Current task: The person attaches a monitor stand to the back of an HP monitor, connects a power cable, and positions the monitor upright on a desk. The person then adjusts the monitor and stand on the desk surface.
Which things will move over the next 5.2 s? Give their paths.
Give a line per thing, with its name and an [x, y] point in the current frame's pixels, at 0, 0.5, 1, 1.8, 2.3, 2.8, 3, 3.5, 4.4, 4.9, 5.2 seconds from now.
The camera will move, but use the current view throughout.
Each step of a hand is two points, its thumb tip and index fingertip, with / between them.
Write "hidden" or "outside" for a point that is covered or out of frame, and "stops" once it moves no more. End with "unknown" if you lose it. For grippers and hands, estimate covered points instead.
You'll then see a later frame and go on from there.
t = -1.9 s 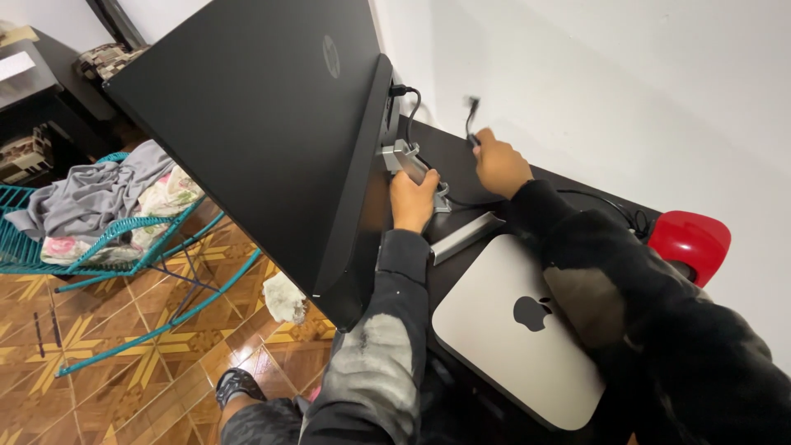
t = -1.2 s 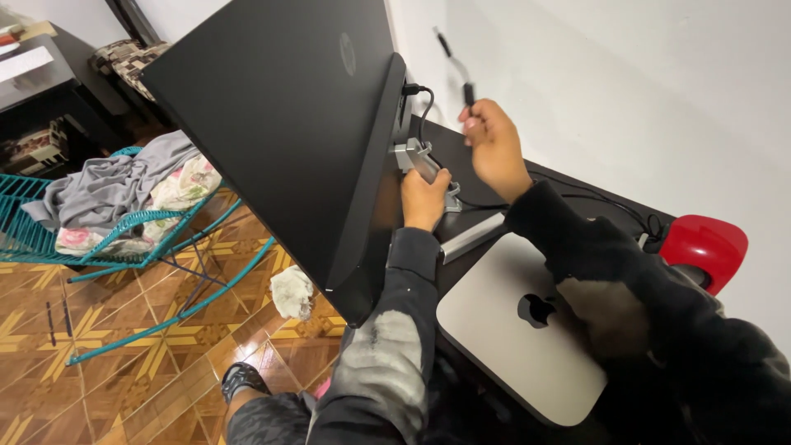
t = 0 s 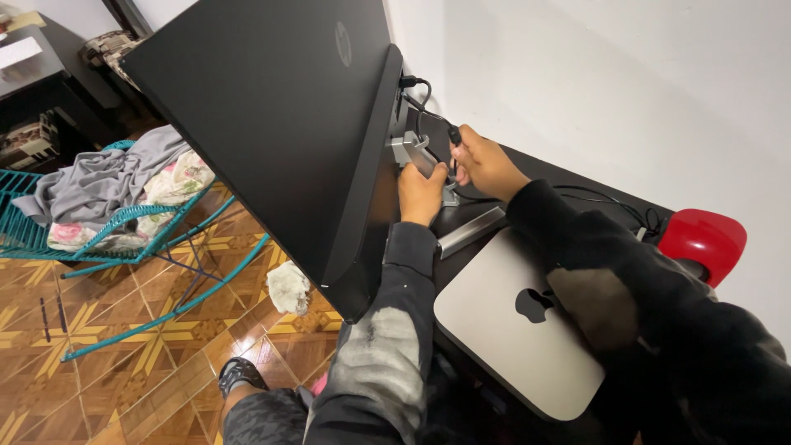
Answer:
black HP monitor with silver stand: [289, 130] [287, 130] [284, 130] [306, 135] [313, 136] [312, 136] [311, 136] [308, 137] [301, 138] [299, 138] [306, 134]
black power cable: [455, 136] [456, 143] [453, 149] [446, 137] [449, 132] [445, 137] [447, 135] [451, 135] [437, 144] [434, 149] [430, 177]
left hand: [446, 165]/[430, 172] [445, 165]/[432, 171] [446, 164]/[433, 171] [445, 162]/[431, 169] [447, 173]/[431, 167] [473, 175]/[434, 161] [471, 175]/[434, 164] [464, 170]/[432, 159] [463, 170]/[435, 160] [461, 174]/[439, 167] [458, 175]/[434, 171]
right hand: [454, 149]/[452, 154] [454, 155]/[450, 158] [451, 159]/[446, 157] [451, 149]/[446, 149] [450, 147]/[446, 143] [448, 150]/[442, 146] [449, 147]/[444, 145] [448, 148]/[444, 145] [473, 179]/[455, 168] [473, 185]/[467, 190] [467, 178]/[465, 190]

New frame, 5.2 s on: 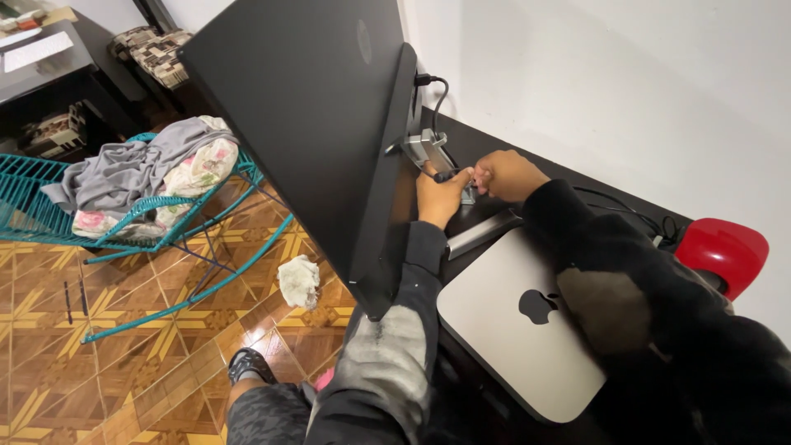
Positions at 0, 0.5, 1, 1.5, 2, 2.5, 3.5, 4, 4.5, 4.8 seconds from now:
black HP monitor with silver stand: [321, 130] [330, 130] [338, 131] [346, 130] [343, 130] [335, 131] [329, 132] stops
black power cable: [442, 176] [445, 146] [447, 146] [442, 125] [441, 118] [439, 127] stops
left hand: [470, 174]/[447, 169] [465, 161]/[442, 167] [465, 161]/[446, 169] [461, 156]/[439, 165] [461, 155]/[439, 165] [460, 161]/[437, 168] [457, 159]/[436, 165] [457, 162]/[436, 167] [459, 159]/[438, 166] [462, 157]/[438, 165]
right hand: [480, 177]/[478, 189] [479, 176]/[466, 162] [449, 147]/[439, 132] [449, 134]/[441, 118] [449, 130]/[439, 114] [462, 159]/[450, 146] [478, 188]/[480, 191] [475, 185]/[474, 182] [475, 189]/[470, 186] [475, 190]/[474, 189]

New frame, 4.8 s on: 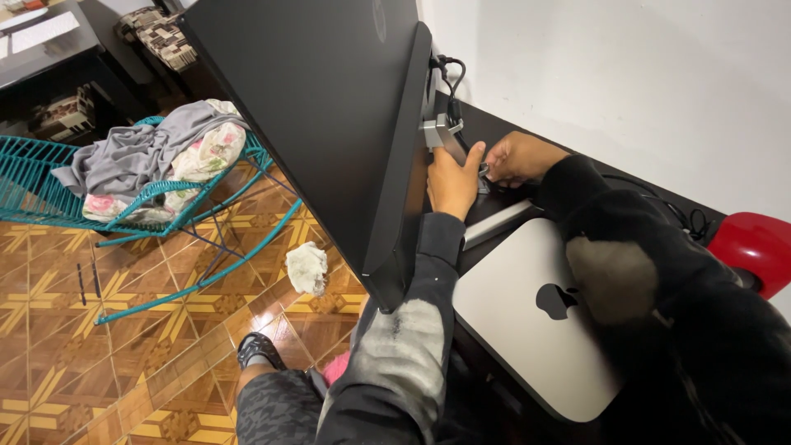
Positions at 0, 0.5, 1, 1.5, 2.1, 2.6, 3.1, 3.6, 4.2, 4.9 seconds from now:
black HP monitor with silver stand: [334, 116] [334, 116] [328, 115] [324, 119] [315, 117] [313, 117] [315, 117] stops
right hand: [490, 179]/[489, 178] [492, 184]/[488, 182] [494, 174]/[488, 171] [443, 62]/[437, 55] [447, 83]/[442, 89] [441, 85]/[434, 91] [452, 85]/[432, 91] [454, 84]/[431, 92] [456, 90]/[441, 92] [462, 91]/[441, 95]

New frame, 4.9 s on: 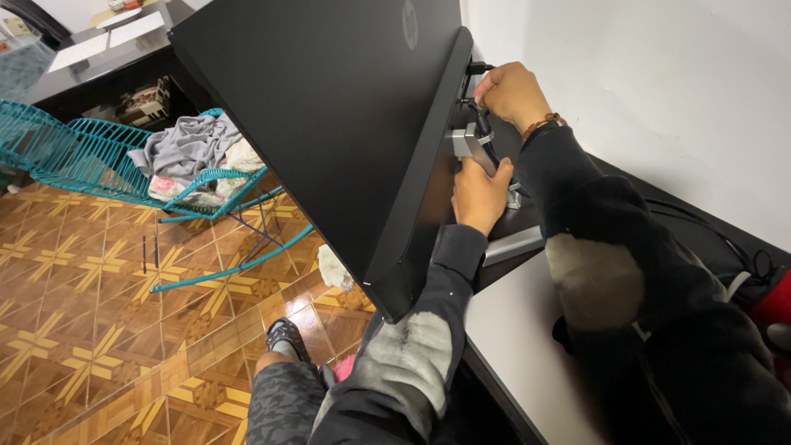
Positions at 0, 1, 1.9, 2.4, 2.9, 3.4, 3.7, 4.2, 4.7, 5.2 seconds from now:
black HP monitor with silver stand: [347, 121] [350, 123] [360, 123] [382, 125] [380, 116] [366, 112] stops
silver stand cover: [514, 245] [514, 245] [514, 245] [514, 245] [514, 245] [519, 233] [530, 142] [536, 148] [520, 161] [519, 160]
right hand: [496, 99]/[474, 102] [489, 99]/[472, 102] [499, 63]/[475, 67] [497, 58]/[490, 61] [523, 238]/[512, 227] [540, 238]/[523, 225] [525, 151]/[527, 134] [533, 155]/[545, 149] [522, 185]/[534, 158] [521, 189]/[529, 160]

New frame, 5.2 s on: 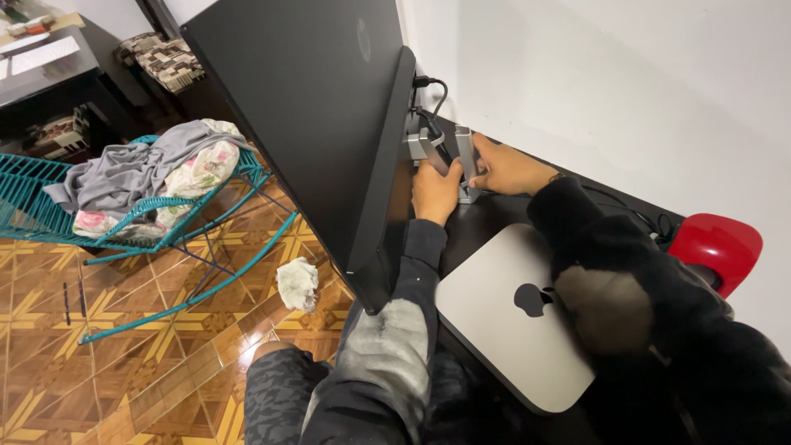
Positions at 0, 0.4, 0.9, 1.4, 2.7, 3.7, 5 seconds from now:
silver stand cover: [467, 158] [464, 161] [460, 162] [458, 160] [455, 165] stops
left hand: [461, 161]/[441, 165] [455, 161]/[442, 155] [454, 171]/[447, 154] [455, 170]/[448, 154] [463, 158]/[453, 148] stops
right hand: [471, 186]/[475, 159] [467, 186]/[464, 166] [472, 185]/[460, 167] [472, 185]/[463, 168] [464, 183]/[465, 174] [470, 193]/[475, 178] [452, 177]/[474, 177]

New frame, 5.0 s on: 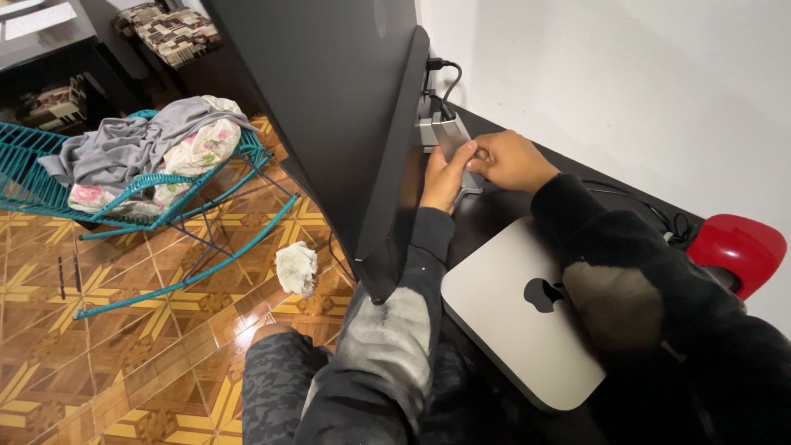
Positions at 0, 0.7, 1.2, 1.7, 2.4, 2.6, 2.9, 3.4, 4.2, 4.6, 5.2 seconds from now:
black HP monitor with silver stand: [340, 114] [371, 118] [415, 116] [416, 123] [405, 119] [391, 110] [386, 92] [389, 83] [438, 64] [464, 45] [481, 49]
left hand: [476, 144]/[465, 139] [479, 142]/[463, 140] [465, 140]/[455, 143] [474, 135]/[458, 137] [478, 185]/[453, 156] [432, 204]/[423, 190] [400, 204]/[404, 198] [376, 218]/[391, 216] [403, 223]/[407, 218] [429, 224]/[430, 221] [444, 228]/[445, 223]
right hand: [462, 164]/[484, 165] [476, 148]/[484, 159] [493, 179]/[497, 165] [423, 294]/[439, 249] [355, 279]/[392, 215] [350, 293]/[398, 215] [352, 296]/[384, 211] [369, 294]/[403, 219] [431, 289]/[478, 219] [490, 282]/[543, 205] [532, 283]/[580, 220]

